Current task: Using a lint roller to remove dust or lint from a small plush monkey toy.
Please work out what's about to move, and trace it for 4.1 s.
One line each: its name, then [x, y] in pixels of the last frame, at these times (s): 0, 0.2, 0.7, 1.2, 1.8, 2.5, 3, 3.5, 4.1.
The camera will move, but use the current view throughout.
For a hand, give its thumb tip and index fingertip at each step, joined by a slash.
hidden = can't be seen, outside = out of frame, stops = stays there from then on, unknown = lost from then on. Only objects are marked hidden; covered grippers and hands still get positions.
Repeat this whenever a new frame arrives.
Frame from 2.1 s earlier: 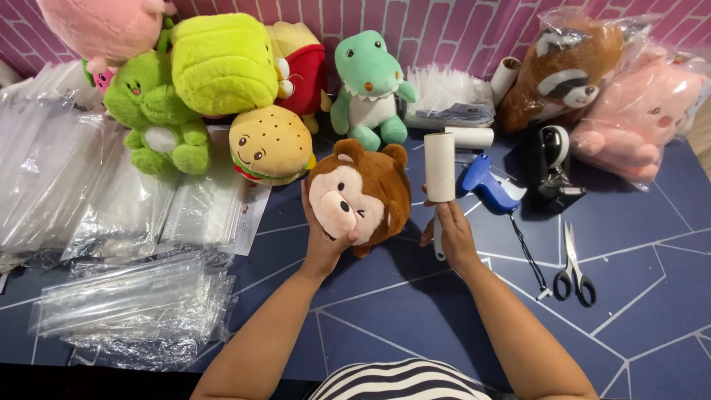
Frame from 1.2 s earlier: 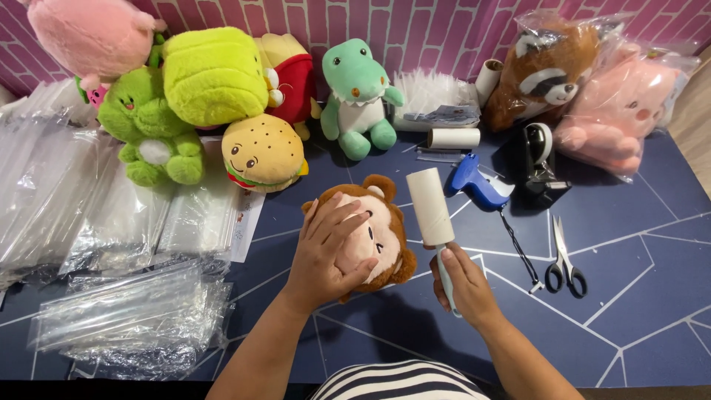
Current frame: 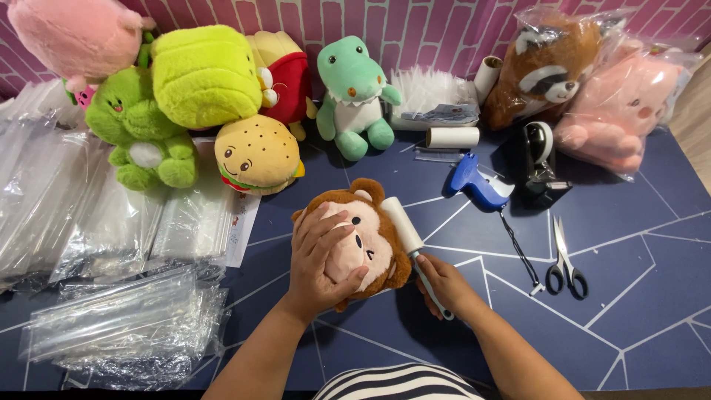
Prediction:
brown plush monkey: [353, 242] [352, 241] [352, 239] [352, 245] [363, 260] [379, 263] [384, 255] [370, 257] [379, 271]
lint roller with light blue handle: [411, 243] [422, 234] [409, 241] [415, 243] [421, 241] [440, 245] [463, 252] [449, 262] [434, 267]
left hand: [369, 268]/[353, 228] [370, 267]/[353, 227] [370, 262]/[348, 222] [357, 271]/[352, 234] [348, 291]/[364, 259] [330, 262]/[358, 244] [352, 246]/[345, 222] [320, 246]/[347, 230] [382, 286]/[369, 251]
right hand: [418, 255]/[409, 277] [429, 240]/[419, 276] [416, 258]/[405, 274] [418, 257]/[411, 287] [434, 262]/[426, 288] [449, 273]/[433, 281] [467, 270]/[452, 278] [462, 285]/[441, 282] [439, 294]/[423, 299]

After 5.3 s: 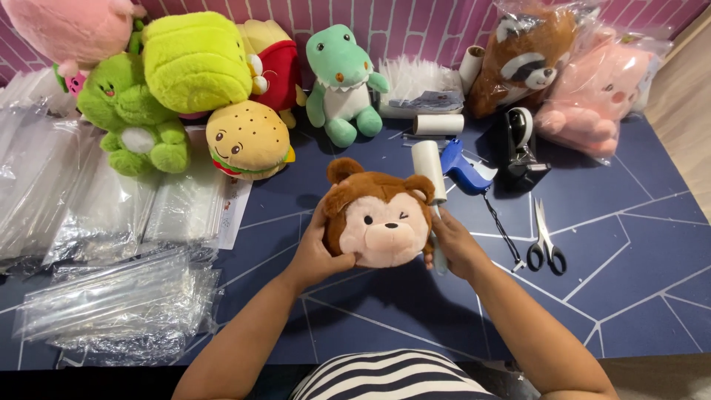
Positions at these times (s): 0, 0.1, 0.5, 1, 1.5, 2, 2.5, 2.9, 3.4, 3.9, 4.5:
brown plush monkey: [378, 216] [374, 204] [369, 185] [367, 176] [366, 175] [369, 177] stops
lint roller with light blue handle: [432, 191] [430, 179] [427, 167] [433, 168] [426, 170] [441, 170] [462, 177] [460, 177] [459, 173] stops
left hand: [354, 256]/[334, 182] [350, 243]/[331, 169] [326, 187]/[327, 163] [331, 188]/[321, 177] [326, 190]/[319, 165] [338, 200]/[317, 166] [348, 210]/[333, 189] [341, 199]/[341, 191] [329, 196]/[334, 190] [326, 196]/[338, 195] [333, 199]/[334, 192]
right hand: [428, 205]/[419, 214] [421, 194]/[414, 200] [411, 188]/[406, 183] [407, 192]/[414, 195] [411, 190]/[411, 193] [428, 186]/[422, 185] [412, 199]/[431, 190] [410, 196]/[421, 190] [404, 201]/[424, 187] [410, 195]/[421, 189] [427, 200]/[428, 187]

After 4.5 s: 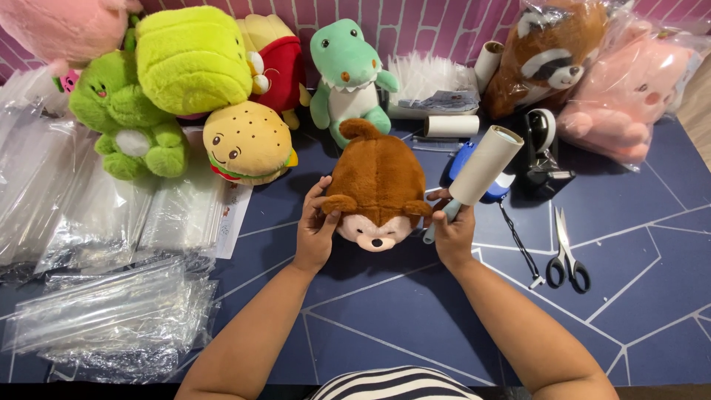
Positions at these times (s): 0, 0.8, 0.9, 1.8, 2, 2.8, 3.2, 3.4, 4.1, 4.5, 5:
brown plush monkey: [377, 190] [374, 192] [374, 191] [371, 188] [372, 188] [375, 190] [373, 189] [371, 188] [370, 188] [360, 184] [358, 185]
lint roller with light blue handle: [475, 180] [485, 143] [481, 146] [420, 174] [420, 162] [421, 172] [437, 145] [446, 181] [428, 158] [422, 187] [420, 162]
left hand: [337, 209]/[339, 202] [339, 211]/[338, 199] [339, 210]/[338, 199] [337, 204]/[341, 198] [335, 203]/[339, 198] [337, 207]/[340, 202] [333, 205]/[338, 199] [332, 204]/[337, 199] [327, 199]/[331, 198] [310, 193]/[313, 191] [304, 190]/[308, 191]
right hand: [439, 212]/[441, 197] [497, 170]/[482, 163] [515, 163]/[479, 175] [453, 159]/[458, 186] [457, 153]/[464, 183] [452, 158]/[454, 186] [464, 150]/[455, 174] [463, 166]/[455, 193] [451, 161]/[443, 188] [445, 174]/[434, 204] [443, 167]/[426, 196]

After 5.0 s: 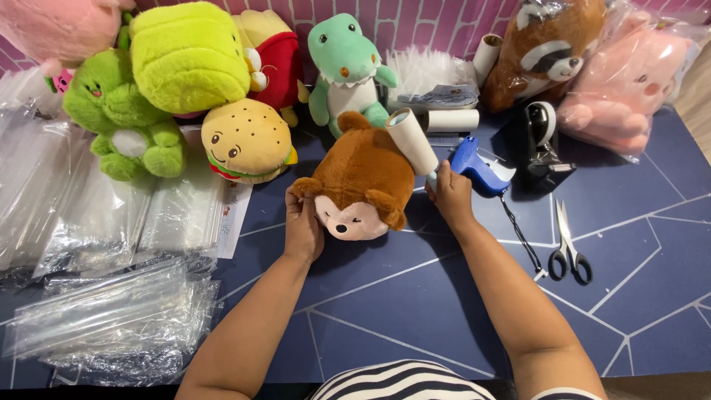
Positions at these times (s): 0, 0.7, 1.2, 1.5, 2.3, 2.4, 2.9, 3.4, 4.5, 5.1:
brown plush monkey: [360, 181] [373, 187] [377, 189] [379, 189] stops
lint roller with light blue handle: [421, 157] [428, 175] [447, 145] [395, 186] [371, 156] [360, 173] [376, 123] [355, 166] [415, 117] [424, 126]
left hand: [306, 188]/[310, 188] [330, 203]/[332, 203] [340, 206]/[335, 200] [337, 205]/[336, 202] [329, 205]/[323, 223] [330, 202]/[323, 223] [346, 209]/[339, 211] [345, 211]/[339, 210] stops
right hand: [444, 162]/[428, 191] [465, 164]/[464, 190] [488, 142]/[485, 176] [434, 162]/[454, 187] [409, 128]/[432, 141] [406, 143]/[421, 152] [413, 97]/[419, 103] [394, 136]/[401, 138] [461, 103]/[474, 123] [471, 118]/[482, 138]

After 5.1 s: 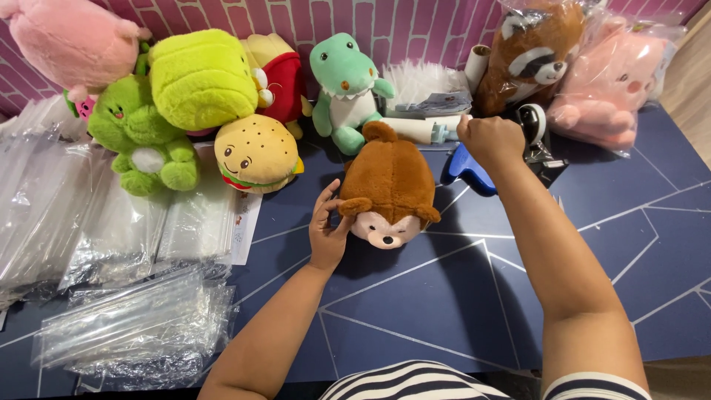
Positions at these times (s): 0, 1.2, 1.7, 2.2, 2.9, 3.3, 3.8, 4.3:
lint roller with light blue handle: [423, 131] [456, 142] [471, 154] [408, 145] [447, 148] [435, 185] [442, 157] [437, 166]
left hand: [355, 210]/[348, 206] [350, 208]/[344, 203] [349, 206]/[345, 203] [351, 206]/[345, 203] [351, 206]/[345, 205] [350, 206]/[346, 204] [357, 200]/[343, 178] [357, 199]/[343, 173]
right hand: [467, 121]/[479, 139] [490, 125]/[496, 146] [500, 133]/[497, 165] [446, 127]/[466, 147] [489, 143]/[488, 179] [467, 173]/[471, 206] [465, 173]/[455, 190] [452, 191]/[450, 176]

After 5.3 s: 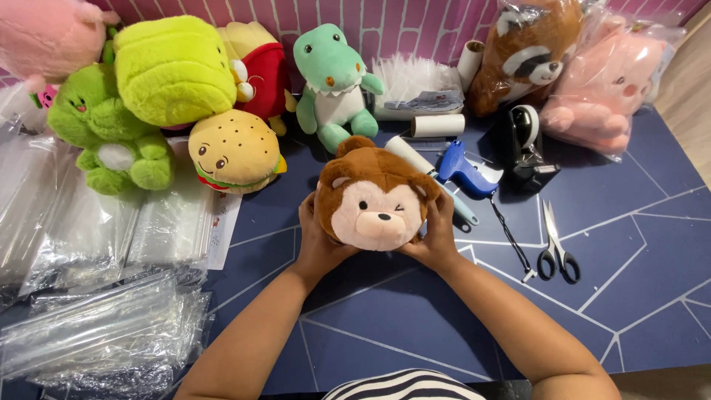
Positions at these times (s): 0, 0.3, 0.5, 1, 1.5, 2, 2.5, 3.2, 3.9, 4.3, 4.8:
brown plush monkey: [374, 198] [376, 204] [374, 210] [377, 208] [382, 206] [386, 207] [380, 202] [389, 193] [387, 189] stops
left hand: [372, 243]/[322, 183] [386, 237]/[342, 187] [382, 246]/[327, 188] [375, 258]/[344, 188] [376, 245]/[344, 188] [373, 239]/[334, 187] [371, 223]/[333, 177] [331, 225]/[338, 183] [350, 220]/[346, 188] [346, 225]/[336, 183] [345, 226]/[341, 188]
right hand: [387, 247]/[424, 184] [379, 265]/[425, 186] [381, 264]/[424, 184] [380, 264]/[415, 186] [385, 257]/[412, 186] [387, 245]/[407, 181] [388, 235]/[400, 177] [424, 221]/[421, 187] [416, 211]/[431, 172] [419, 232]/[426, 173] [414, 224]/[422, 179]

